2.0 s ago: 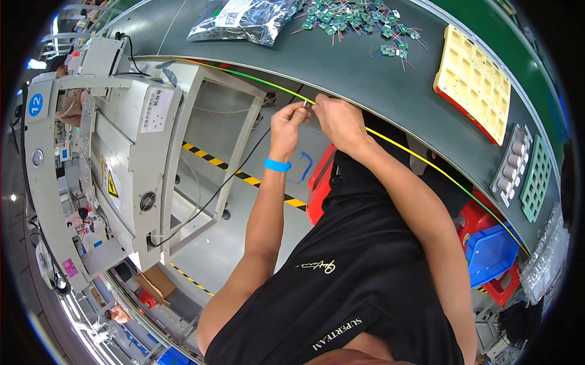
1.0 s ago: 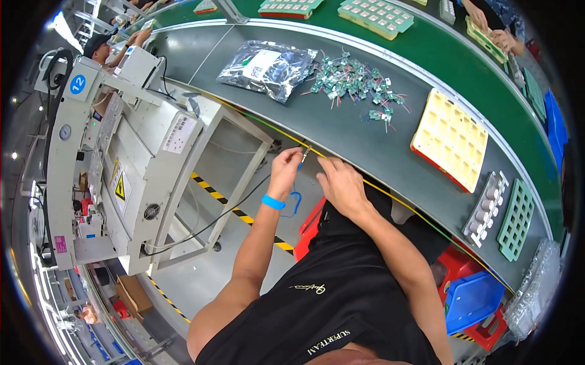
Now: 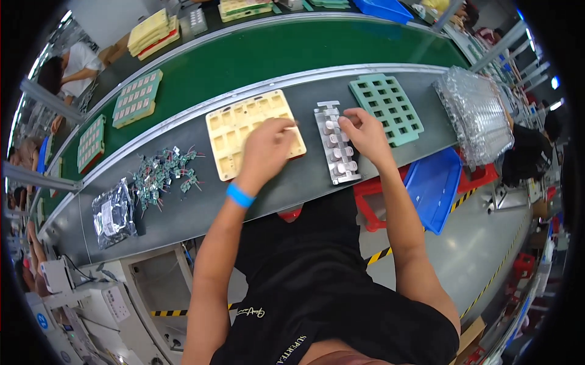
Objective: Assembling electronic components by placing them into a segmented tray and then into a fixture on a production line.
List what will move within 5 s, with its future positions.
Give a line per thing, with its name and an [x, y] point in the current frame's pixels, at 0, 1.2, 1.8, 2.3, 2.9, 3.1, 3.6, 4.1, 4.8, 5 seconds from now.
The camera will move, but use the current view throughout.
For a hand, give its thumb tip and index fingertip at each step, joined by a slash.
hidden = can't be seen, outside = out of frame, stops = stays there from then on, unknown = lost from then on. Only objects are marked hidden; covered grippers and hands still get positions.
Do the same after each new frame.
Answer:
small pinkish square component: hidden hidden hidden [320, 116] [232, 106] [221, 114] [221, 118] [220, 122] stops
small pinkish square component: hidden [313, 70] [343, 93] [346, 97] [293, 97] [248, 105] [227, 118] stops
left hand: [292, 132]/[292, 127] [330, 127]/[320, 123] [339, 123]/[334, 116] [322, 123]/[316, 114] [224, 105]/[233, 96] [214, 112]/[217, 109] [216, 114]/[217, 113] [210, 110]/[213, 108] [343, 138]/[338, 130] [343, 135]/[338, 131]
right hand: [342, 119]/[346, 115] [322, 71]/[320, 67] [355, 91]/[349, 88] [355, 96]/[349, 94] [303, 95]/[306, 91] [253, 103]/[252, 98] [229, 112]/[232, 111] [240, 106]/[244, 100] [348, 133]/[350, 132] [363, 126]/[365, 127]

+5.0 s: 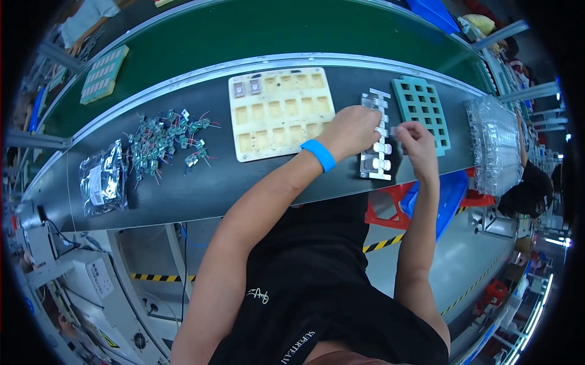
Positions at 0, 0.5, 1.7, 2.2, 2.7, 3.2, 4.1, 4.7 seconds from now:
small pinkish square component: [394, 131] [322, 82] [285, 81] stops
small pinkish square component: hidden hidden hidden hidden hidden [299, 66] [304, 81] [303, 80]
small pinkish square component: hidden hidden hidden hidden [400, 138] [350, 79] [318, 79] [318, 79]
left hand: [377, 132]/[371, 127] [265, 75]/[267, 70] [269, 88]/[265, 77] [285, 93]/[281, 74] [374, 148]/[368, 140] [295, 71]/[296, 65] [305, 84]/[301, 73] [341, 114]/[337, 99]
right hand: [397, 128]/[397, 129] [325, 77]/[327, 70] [396, 99]/[392, 97] [385, 136]/[385, 134] [403, 134]/[404, 134] [354, 75]/[353, 68] [376, 91]/[375, 88] [381, 162]/[384, 162]

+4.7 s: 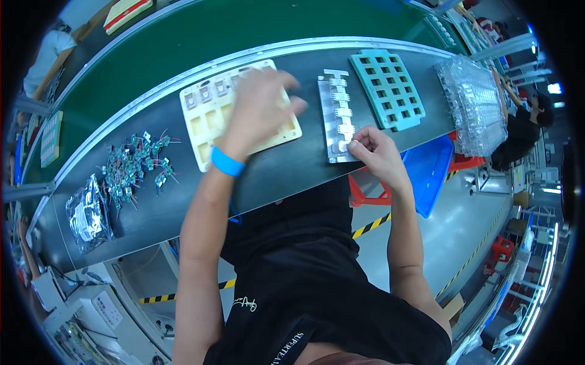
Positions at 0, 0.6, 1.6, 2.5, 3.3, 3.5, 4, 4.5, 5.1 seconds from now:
silver metal slotted fixture: [337, 116] [337, 116] [337, 116] [338, 116] [369, 103] [422, 84] [433, 80] stops
small pinkish square component: [343, 146] [342, 143] [199, 118] [196, 125] [204, 123] stops
small pinkish square component: [353, 145] [356, 143] [214, 117] [219, 117] stops
left hand: [298, 103]/[291, 88] [339, 147]/[331, 139] [198, 113]/[198, 112] [193, 119]/[190, 110] [187, 118]/[182, 104] [181, 114]/[178, 105] [180, 103]/[183, 94] [184, 103]/[187, 92] [186, 94]/[191, 83]
right hand: [351, 144]/[355, 144] [357, 143]/[355, 141] [214, 108]/[215, 104] [346, 119]/[362, 101] [373, 117]/[371, 103] [420, 93]/[421, 85] [432, 85]/[441, 80] [291, 47]/[288, 44] [276, 74]/[271, 62]

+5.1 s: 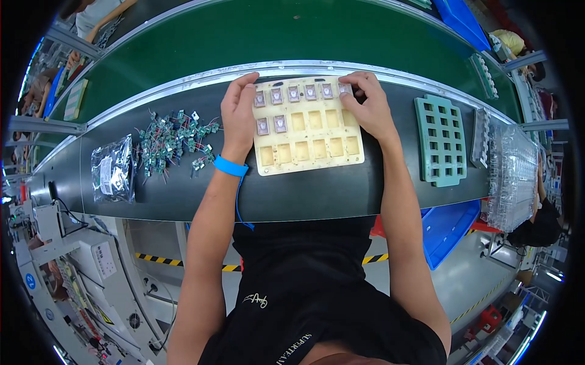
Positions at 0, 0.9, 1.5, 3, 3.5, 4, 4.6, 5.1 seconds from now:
silver metal slotted fixture: [484, 76] [484, 76] [482, 70] [403, 157] [394, 171] [391, 171] [390, 169] [399, 168]
green plastic clamp strips: [480, 78] [480, 78] [478, 70] [394, 157] [387, 170] [386, 171] [381, 172] [400, 164]
left hand: [250, 87]/[257, 77] [252, 95]/[256, 83] [237, 102]/[243, 90] [355, 199]/[361, 187] [385, 190]/[374, 167] [381, 191]/[371, 163] [377, 191]/[369, 164] [380, 184]/[382, 155]
right hand: [345, 95]/[343, 80] [362, 83]/[361, 78] [471, 83]/[478, 87] [389, 186]/[412, 180] [406, 191]/[401, 182] [401, 193]/[397, 183] [408, 192]/[402, 184] [385, 201]/[397, 180]

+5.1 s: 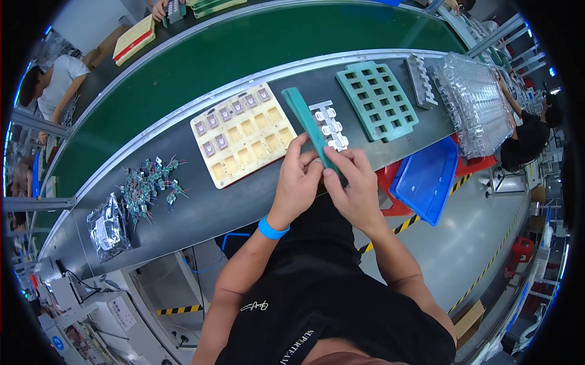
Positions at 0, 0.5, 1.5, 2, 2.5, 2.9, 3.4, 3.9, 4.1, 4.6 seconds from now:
silver metal slotted fixture: [421, 81] [421, 81] [421, 81] [421, 81] [415, 75] [422, 53] outside outside outside hidden
green plastic clamp strips: [311, 130] [301, 143] [310, 137] [344, 112] [424, 79] [433, 54] outside outside outside hidden
left hand: [320, 159]/[313, 133] [293, 138]/[293, 121] [319, 143]/[315, 130] [309, 137]/[306, 121] [244, 168]/[244, 153] [241, 191]/[245, 184] [244, 195]/[247, 187] [243, 202]/[247, 192] [246, 206]/[250, 197] [253, 184]/[255, 177]
right hand: [328, 171]/[329, 148] [332, 178]/[328, 159] [344, 169]/[338, 157] [375, 154]/[371, 134] [418, 96]/[428, 91] [437, 74]/[441, 65] [395, 6]/outside outside outside [363, 27]/[360, 18]

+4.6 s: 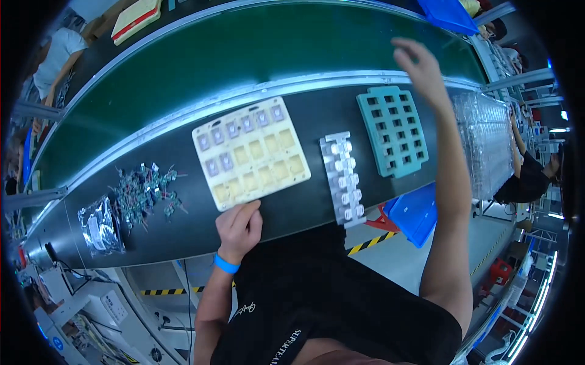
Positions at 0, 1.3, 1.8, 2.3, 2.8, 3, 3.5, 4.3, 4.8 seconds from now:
small pinkish square component: hidden [296, 148] [242, 150] [241, 159] [239, 161] [239, 161] [239, 161] hidden hidden
small pinkish square component: [347, 146] [329, 136] [259, 143] [257, 150] [257, 150] [257, 150] [257, 150] hidden hidden
small pinkish square component: hidden hidden hidden hidden hidden [341, 158] [336, 154] [273, 127] hidden
small pinkish square component: hidden hidden hidden hidden [353, 160] [351, 159] [366, 140] [287, 130] [286, 140]
left hand: [254, 209]/[256, 203] [296, 146]/[294, 136] [238, 141]/[241, 137] [246, 161]/[240, 146] [247, 160]/[238, 142] [303, 175]/[299, 160] [331, 162]/[330, 155] [268, 131]/[268, 129] [270, 128]/[269, 130]
right hand: [398, 53]/[395, 41] [336, 131]/[342, 121] [259, 138]/[261, 132] [294, 152]/[293, 141] [370, 171]/[370, 160] [356, 165]/[356, 155] [370, 141]/[367, 132] [286, 125]/[287, 121] [333, 129]/[333, 122]

